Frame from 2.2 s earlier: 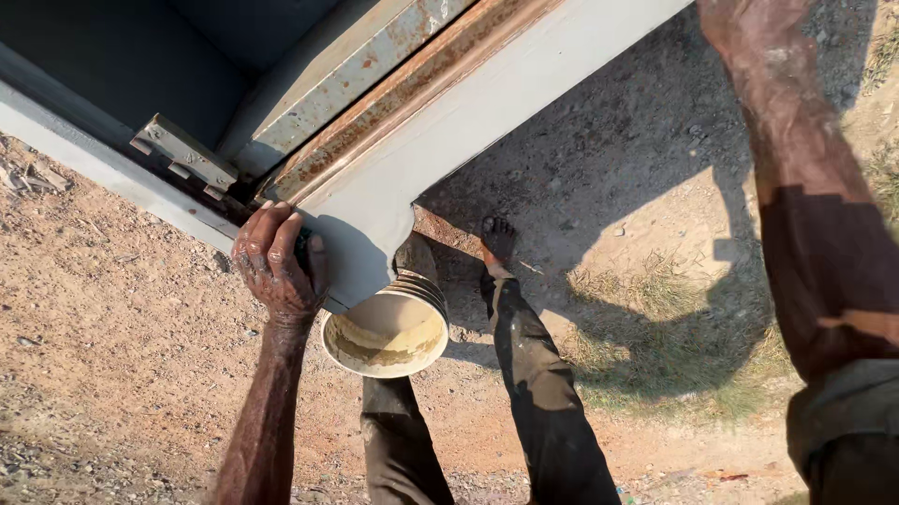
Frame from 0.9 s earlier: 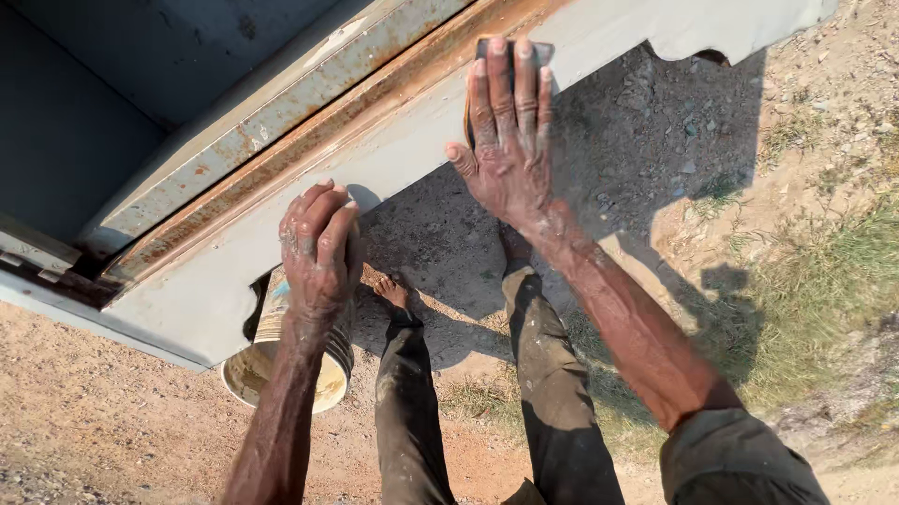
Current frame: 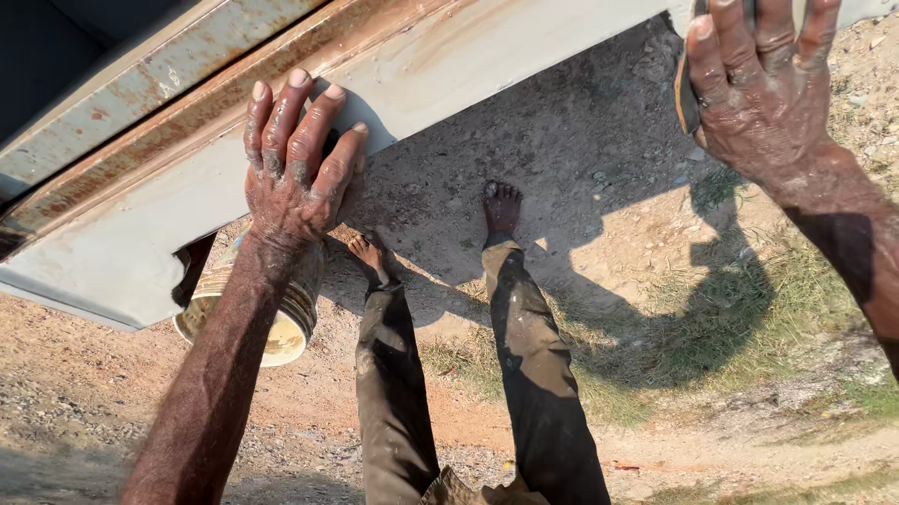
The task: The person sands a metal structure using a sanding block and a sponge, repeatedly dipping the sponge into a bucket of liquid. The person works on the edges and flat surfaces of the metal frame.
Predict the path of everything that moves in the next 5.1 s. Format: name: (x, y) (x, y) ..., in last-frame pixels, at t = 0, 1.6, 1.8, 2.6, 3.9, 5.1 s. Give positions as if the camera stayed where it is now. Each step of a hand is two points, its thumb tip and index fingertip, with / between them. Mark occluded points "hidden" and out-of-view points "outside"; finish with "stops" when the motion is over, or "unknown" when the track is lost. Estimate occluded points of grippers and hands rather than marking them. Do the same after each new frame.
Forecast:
sanding block with dark sandpaper: (730, 70) (719, 96) (745, 95) (478, 135) (330, 216) (602, 112)
left hand: (359, 147)/(363, 128) (350, 158)/(366, 128) (350, 158)/(366, 128) (363, 175)/(366, 148) (366, 389)/(365, 374) (384, 387)/(390, 375)
right hand: (701, 83)/(709, 12) (708, 93)/(722, 72) (724, 84)/(745, 34) (488, 143)/(482, 111) (364, 201)/(333, 202) (574, 119)/(597, 77)

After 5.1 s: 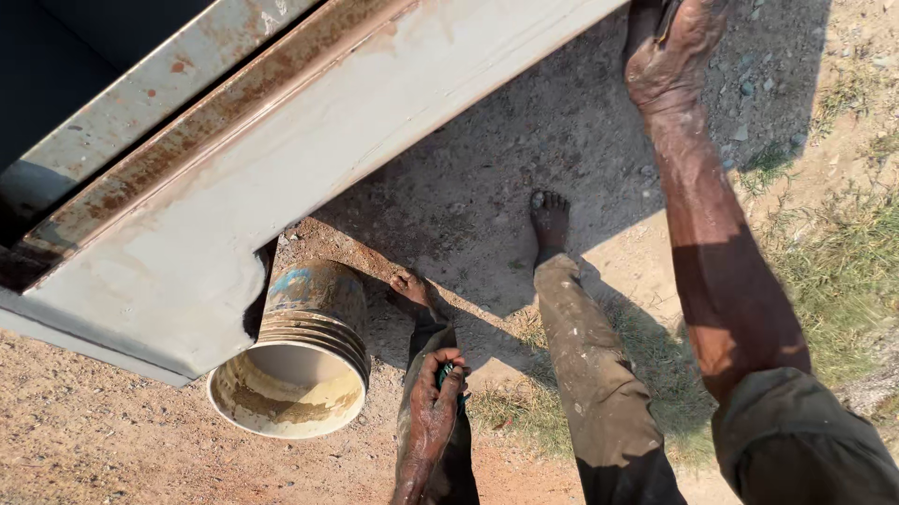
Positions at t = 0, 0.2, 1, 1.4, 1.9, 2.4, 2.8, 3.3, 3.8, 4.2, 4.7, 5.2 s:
sanding block with dark sandpaper: (657, 21) (577, 48) (649, 60) (863, 58) outside outside outside outside (758, 5) outside outside hidden
small teal sponge: (448, 375) (466, 358) (583, 213) hidden hidden hidden hidden hidden hidden hidden hidden hidden
left hand: (458, 368)/(460, 357) (476, 356)/(477, 344) (588, 214)/(601, 191) (589, 93)/(614, 74) (569, 102)/(595, 88) (570, 100)/(598, 84) (571, 98)/(597, 83) (574, 93)/(595, 78) (563, 87)/(587, 72) (555, 92)/(580, 75) (547, 86)/(577, 66) (538, 94)/(568, 74)
right hand: (625, 43)/outside (548, 86)/(584, 37) (648, 109)/(670, 50) (821, 55)/(868, 35) outside outside outside outside (771, 22)/outside outside outside outside

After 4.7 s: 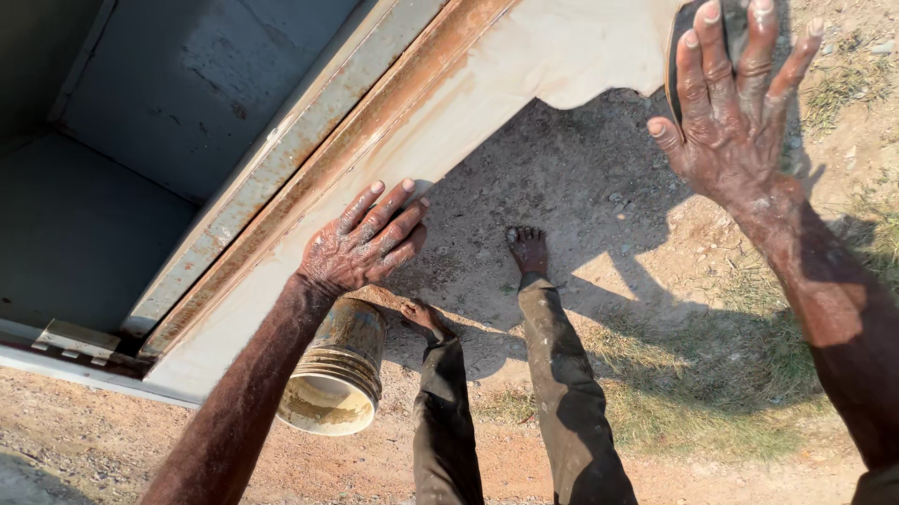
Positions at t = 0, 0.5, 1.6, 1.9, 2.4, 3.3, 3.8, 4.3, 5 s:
sanding block with dark sandpaper: (698, 53) hidden hidden (796, 76) (682, 1) (740, 106) (501, 143) (487, 148) (468, 156)
left hand: (398, 242)/(418, 225) (393, 248)/(414, 231) (384, 242)/(403, 227) (380, 247)/(402, 229) (381, 249)/(402, 229) (369, 254)/(385, 241) (372, 261)/(386, 246) (374, 225)/(377, 213) (403, 389)/(402, 380)
right hand: (639, 111)/(667, 28) (632, 91)/(669, 12) (652, 117)/(681, 35) (759, 106)/(811, 21) (649, 64)/(688, 3) (681, 155)/(723, 89) (533, 167)/(569, 122) unknown

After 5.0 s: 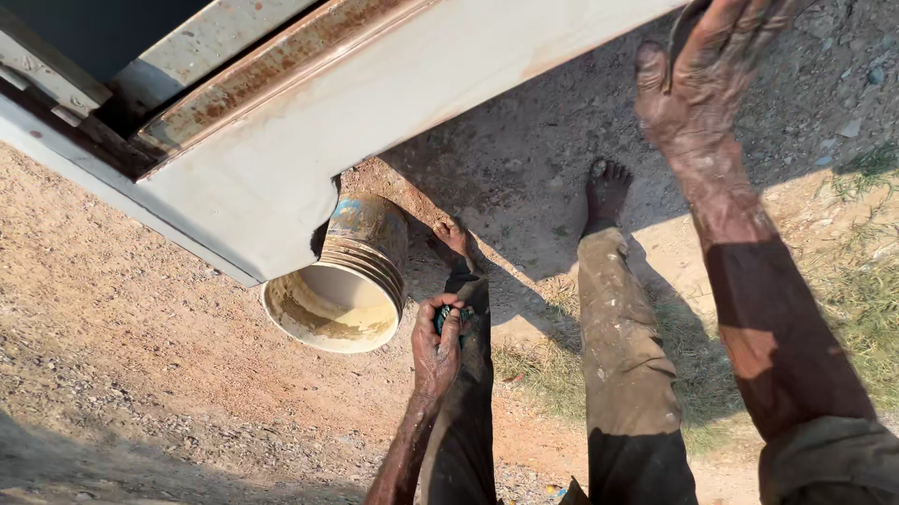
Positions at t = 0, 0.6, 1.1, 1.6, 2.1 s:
sanding block with dark sandpaper: (685, 35) (708, 12) outside outside outside
small teal sponge: (449, 318) (409, 350) (411, 339) (464, 323) (534, 310)
left hand: (454, 309)/(455, 299) (416, 343)/(419, 331) (419, 331)/(423, 318) (471, 320)/(476, 306) (548, 308)/(551, 294)
right hand: (614, 82)/(667, 19) (683, 35)/outside (653, 14)/outside outside outside

